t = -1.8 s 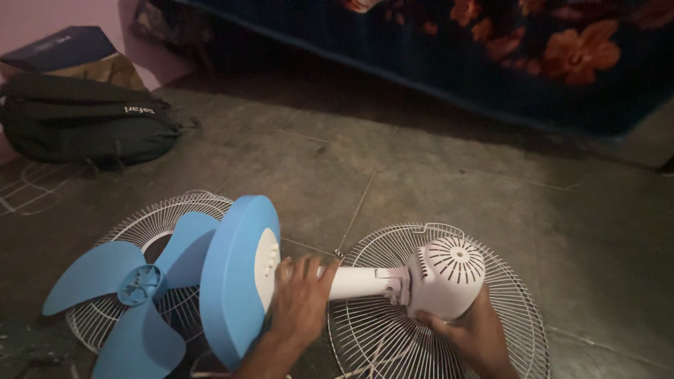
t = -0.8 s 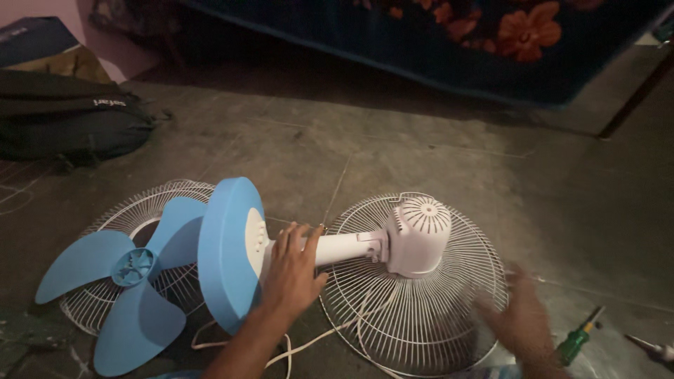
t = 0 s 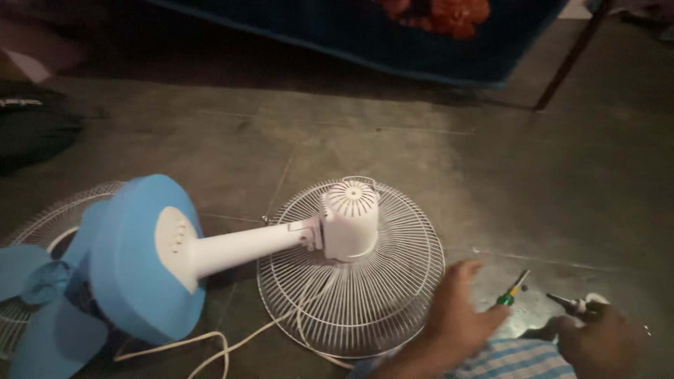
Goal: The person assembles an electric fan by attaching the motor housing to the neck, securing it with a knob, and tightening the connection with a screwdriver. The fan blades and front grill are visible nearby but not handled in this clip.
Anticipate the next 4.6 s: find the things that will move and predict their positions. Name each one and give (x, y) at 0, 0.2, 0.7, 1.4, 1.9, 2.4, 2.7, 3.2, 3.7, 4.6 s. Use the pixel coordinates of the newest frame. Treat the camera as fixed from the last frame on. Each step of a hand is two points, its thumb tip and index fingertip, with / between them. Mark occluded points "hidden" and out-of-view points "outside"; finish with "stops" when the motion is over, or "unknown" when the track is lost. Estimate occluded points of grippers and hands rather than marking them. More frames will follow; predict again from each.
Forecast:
metal bolt with white knob: (572, 305) (572, 305) (577, 309) (584, 313) (578, 302) (571, 290) (548, 260) (433, 237) (319, 281) (315, 263)
left hand: (505, 309)/(476, 262) (572, 305)/(544, 267) (614, 327)/(566, 285) (613, 323)/(561, 288) (608, 324)/(554, 289) (569, 288)/(547, 278) (527, 254)/(513, 243) (407, 234)/(410, 230) (305, 280)/(309, 274) (287, 260)/(285, 238)
right hand: (557, 325)/(563, 319) (564, 319)/(589, 320) (582, 319)/(596, 325) (576, 327)/(592, 329) (578, 325)/(585, 325) (572, 299)/(590, 295) (552, 270)/(567, 261) (437, 247)/(443, 237) (330, 299)/(333, 281) (311, 276)/(323, 270)

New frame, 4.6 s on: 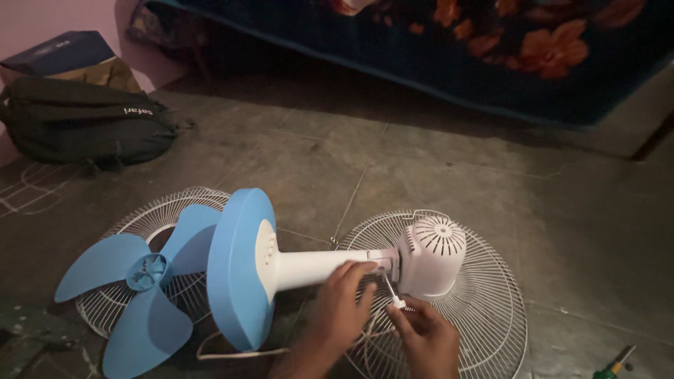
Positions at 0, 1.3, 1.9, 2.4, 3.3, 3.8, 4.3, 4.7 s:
metal bolt with white knob: (395, 296) (385, 286) stops
left hand: (373, 289)/(374, 267) (371, 276)/(378, 248) (370, 277)/(376, 259) (372, 276)/(378, 256) (377, 277)/(383, 248) stops
right hand: (390, 308)/(400, 303) (376, 295)/(390, 284) (380, 297)/(393, 285) (394, 288)/(384, 295) (389, 293)/(400, 298) (401, 288)/(383, 305) (385, 286)/(382, 294) (382, 294)/(398, 290)

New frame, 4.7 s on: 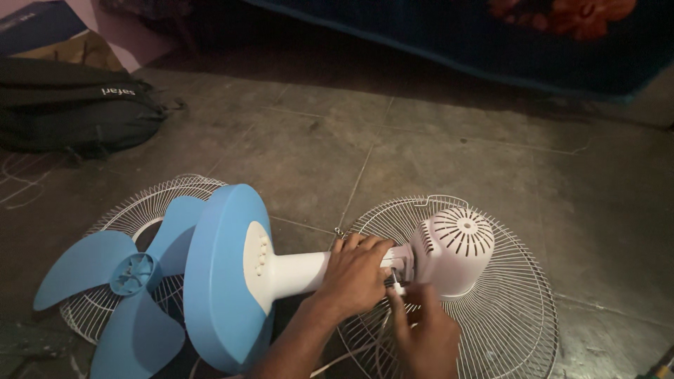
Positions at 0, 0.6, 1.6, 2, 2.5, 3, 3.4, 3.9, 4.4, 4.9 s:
blue and white fan body (base, neck and motor housing): (316, 271) (309, 265) (304, 266) (308, 266) (308, 267) (308, 269) (310, 269) (339, 267) stops
left hand: (387, 273)/(390, 241) (374, 273)/(375, 240) (381, 266)/(382, 240) (383, 267)/(384, 241) (383, 268)/(383, 251) (383, 270)/(379, 253) (385, 273)/(377, 253) (368, 255)/(343, 218) (329, 209)/(329, 208) (331, 234)/(332, 227)
right hand: (390, 295)/(408, 290) (385, 296)/(412, 281) (392, 287)/(402, 285) (391, 285)/(407, 286) (407, 284)/(392, 290) (399, 287)/(391, 293) (384, 295)/(409, 282) (400, 306)/(392, 293) (387, 302)/(369, 305) (376, 297)/(387, 293)

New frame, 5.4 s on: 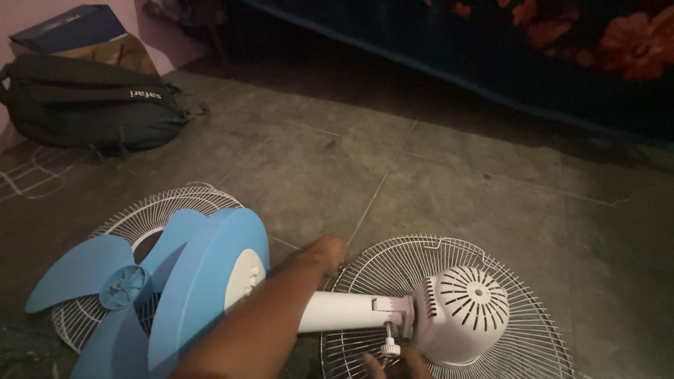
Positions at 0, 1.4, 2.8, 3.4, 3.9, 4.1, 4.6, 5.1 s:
blue and white fan body (base, neck and motor housing): (335, 312) (315, 313) (308, 313) (309, 309) stops
left hand: (336, 263)/(337, 259) (382, 306)/(380, 296) (378, 298)/(375, 293) (382, 302)/(379, 296) stops
right hand: (371, 352)/(389, 348) (380, 352)/(402, 346) (385, 359)/(408, 344) (376, 348)/(397, 337) (401, 336)/(375, 360) (387, 355)/(406, 345) (408, 335)/(392, 362) (405, 333)/(381, 349)

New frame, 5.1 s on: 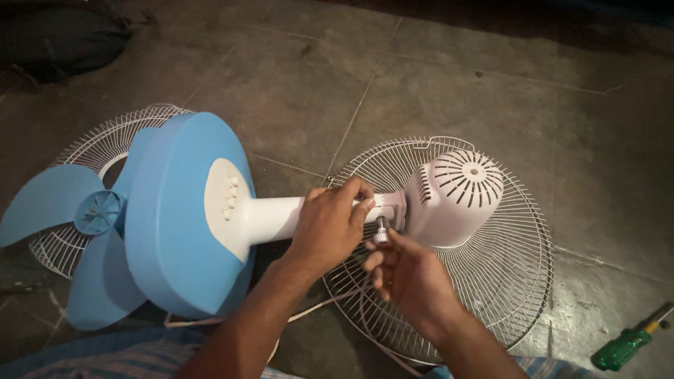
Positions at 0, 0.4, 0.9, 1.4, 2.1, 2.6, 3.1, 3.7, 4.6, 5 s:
blue and white fan body (base, neck and motor housing): (295, 217) (297, 219) (295, 214) (298, 218) (295, 218) (294, 218) (296, 218) (289, 213) (337, 224) (336, 218)
left hand: (371, 204)/(367, 195) (375, 208)/(374, 201) (374, 206)/(372, 199) (371, 202)/(368, 198) (371, 206)/(370, 200) (370, 205)/(368, 202) (370, 205)/(369, 202) (371, 185)/(366, 181) (392, 209)/(376, 207) (381, 190)/(375, 195)
right hand: (390, 230)/(368, 247) (373, 246)/(394, 237) (386, 231)/(381, 239) (386, 236)/(375, 243) (393, 231)/(370, 255) (375, 244)/(379, 260) (365, 246)/(391, 239) (377, 237)/(375, 252) (380, 240)/(388, 254) (376, 240)/(386, 253)

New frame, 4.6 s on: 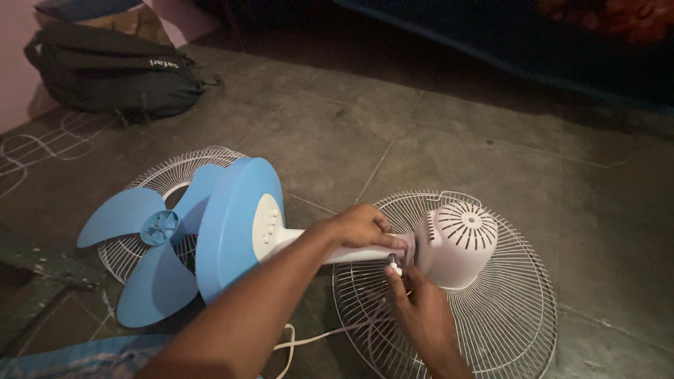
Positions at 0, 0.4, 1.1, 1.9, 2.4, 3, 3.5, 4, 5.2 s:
blue and white fan body (base, neck and motor housing): (353, 253) (352, 249) (308, 246) stops
small metal nut: hidden hidden (383, 194) (406, 247) (407, 247) hidden hidden (416, 221) (425, 220)
left hand: (402, 245)/(388, 243) (393, 230)/(388, 233) (384, 193)/(386, 196) (393, 251)/(392, 239) (398, 251)/(394, 246) (376, 244)/(377, 249) (375, 211)/(378, 206) (404, 220)/(401, 204) (402, 221)/(395, 210)
right hand: (389, 271)/(397, 286) (386, 270)/(395, 284) (394, 267)/(413, 268) (418, 266)/(414, 246) (410, 271)/(409, 248) (421, 258)/(418, 245) (417, 219)/(420, 207) (433, 236)/(429, 224) (453, 226)/(456, 220)

